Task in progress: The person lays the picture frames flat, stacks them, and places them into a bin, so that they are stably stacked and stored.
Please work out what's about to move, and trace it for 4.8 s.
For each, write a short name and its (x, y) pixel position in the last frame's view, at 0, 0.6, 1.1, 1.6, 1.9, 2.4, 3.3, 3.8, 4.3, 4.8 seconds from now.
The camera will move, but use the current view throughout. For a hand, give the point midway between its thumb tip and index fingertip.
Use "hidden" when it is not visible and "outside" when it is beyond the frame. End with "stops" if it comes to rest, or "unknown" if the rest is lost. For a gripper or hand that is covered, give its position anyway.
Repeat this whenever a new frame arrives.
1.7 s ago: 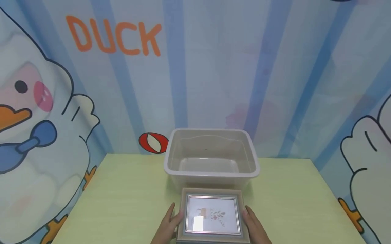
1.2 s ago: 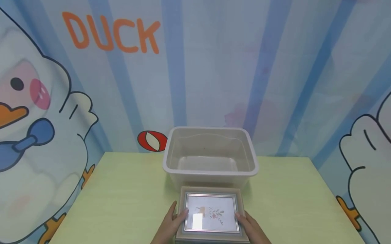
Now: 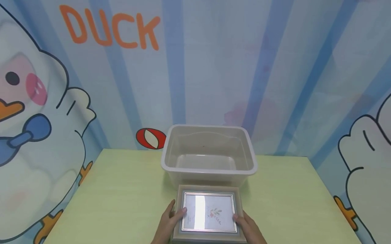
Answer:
left hand: (180, 196) (181, 196) (181, 194) (180, 191) (180, 191) (183, 197) (184, 200) (182, 197) (178, 195) (179, 188)
right hand: (232, 203) (232, 203) (234, 199) (237, 197) (233, 198) (232, 199) (233, 202) (234, 199) (236, 196) (240, 190)

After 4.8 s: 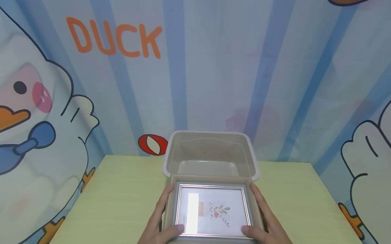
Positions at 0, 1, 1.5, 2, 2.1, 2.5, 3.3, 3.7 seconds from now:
stack of picture frames: (212, 213) (211, 191) (210, 173) (209, 163) (208, 161) (209, 147) (210, 132) hidden
left hand: (180, 194) (179, 167) (179, 149) (178, 139) (177, 137) (176, 124) (184, 115) unknown
right hand: (242, 196) (241, 166) (239, 149) (238, 139) (238, 136) (241, 124) (235, 116) unknown

